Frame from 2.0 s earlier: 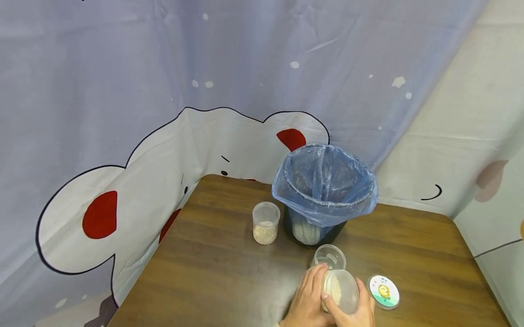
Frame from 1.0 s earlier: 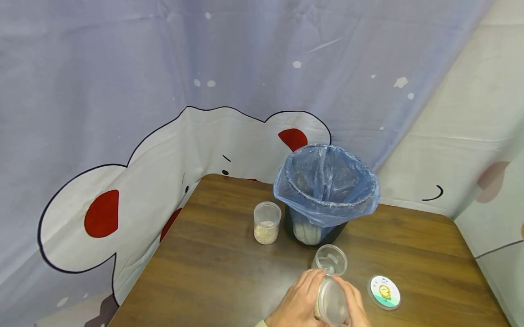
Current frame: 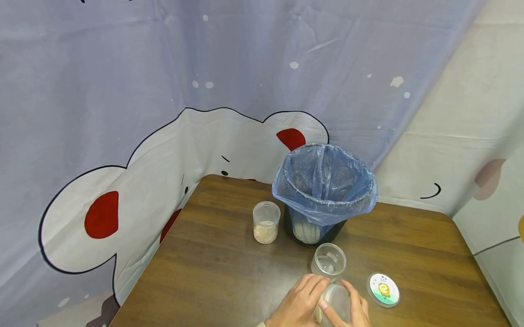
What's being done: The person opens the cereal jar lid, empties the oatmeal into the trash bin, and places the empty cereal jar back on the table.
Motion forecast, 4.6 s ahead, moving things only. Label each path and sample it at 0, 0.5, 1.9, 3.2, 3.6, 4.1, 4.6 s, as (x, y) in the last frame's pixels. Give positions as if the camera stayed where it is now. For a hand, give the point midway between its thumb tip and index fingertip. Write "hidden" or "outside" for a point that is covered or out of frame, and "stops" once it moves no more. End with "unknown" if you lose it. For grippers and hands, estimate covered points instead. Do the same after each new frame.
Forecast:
clear plastic cereal jar: (322, 306) (321, 307) (319, 306) (300, 273) (296, 261) (292, 253) (292, 239)
translucent round jar lid: (337, 304) (336, 307) (333, 305) (360, 271) (359, 258) (363, 252) (367, 254)
left hand: (329, 300) (327, 300) (323, 300) (300, 268) (296, 257) (292, 248) (291, 235)
right hand: (328, 288) (322, 294) (321, 295) (351, 262) (352, 251) (357, 247) (360, 249)

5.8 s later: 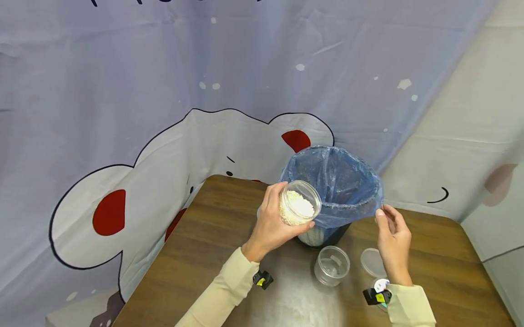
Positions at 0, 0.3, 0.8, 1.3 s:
clear plastic cereal jar: (297, 204) (300, 194) (303, 184) (313, 177)
left hand: (297, 202) (298, 193) (302, 182) (312, 176)
right hand: (375, 207) (369, 197) (360, 196) (359, 196)

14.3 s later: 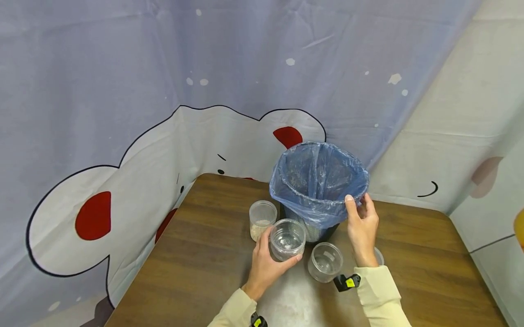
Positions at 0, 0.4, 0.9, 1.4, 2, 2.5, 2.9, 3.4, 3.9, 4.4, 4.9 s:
clear plastic cereal jar: (287, 241) (288, 252) (291, 259) (294, 263) (295, 265) (297, 261) stops
lidded clear jar of oats: (262, 221) (262, 221) (262, 221) (262, 221) (262, 221) (262, 221) (262, 221) (262, 221) (264, 221) (264, 223) (271, 243)
left hand: (284, 239) (287, 250) (289, 257) (289, 261) (288, 261) (287, 262) (286, 263) (268, 249) (258, 223) (262, 222) (267, 242)
right hand: (350, 192) (350, 192) (350, 192) (350, 192) (350, 192) (353, 207) (336, 252) (322, 291) (319, 296) (316, 296) (310, 291)

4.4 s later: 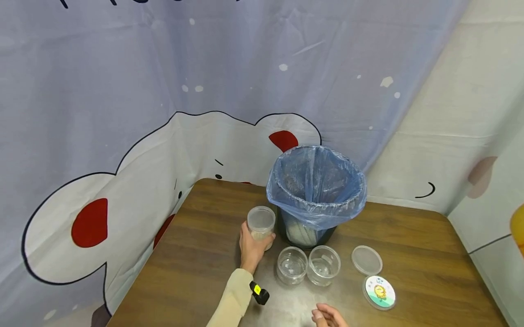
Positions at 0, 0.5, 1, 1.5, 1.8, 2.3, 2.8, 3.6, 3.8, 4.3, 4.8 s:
lidded clear jar of oats: (260, 226) (266, 246) (284, 269) (289, 280) (290, 284) (292, 288) (296, 289) (297, 289) (297, 289) (298, 291) (295, 295)
left hand: (260, 226) (264, 245) (278, 266) (285, 277) (286, 279) (285, 284) (291, 284) (292, 284) (291, 284) (293, 285) (291, 289)
right hand: (314, 300) (307, 294) (299, 279) (299, 275) (297, 278) (295, 285) (302, 271) (299, 281) (299, 280) (305, 273) (302, 283)

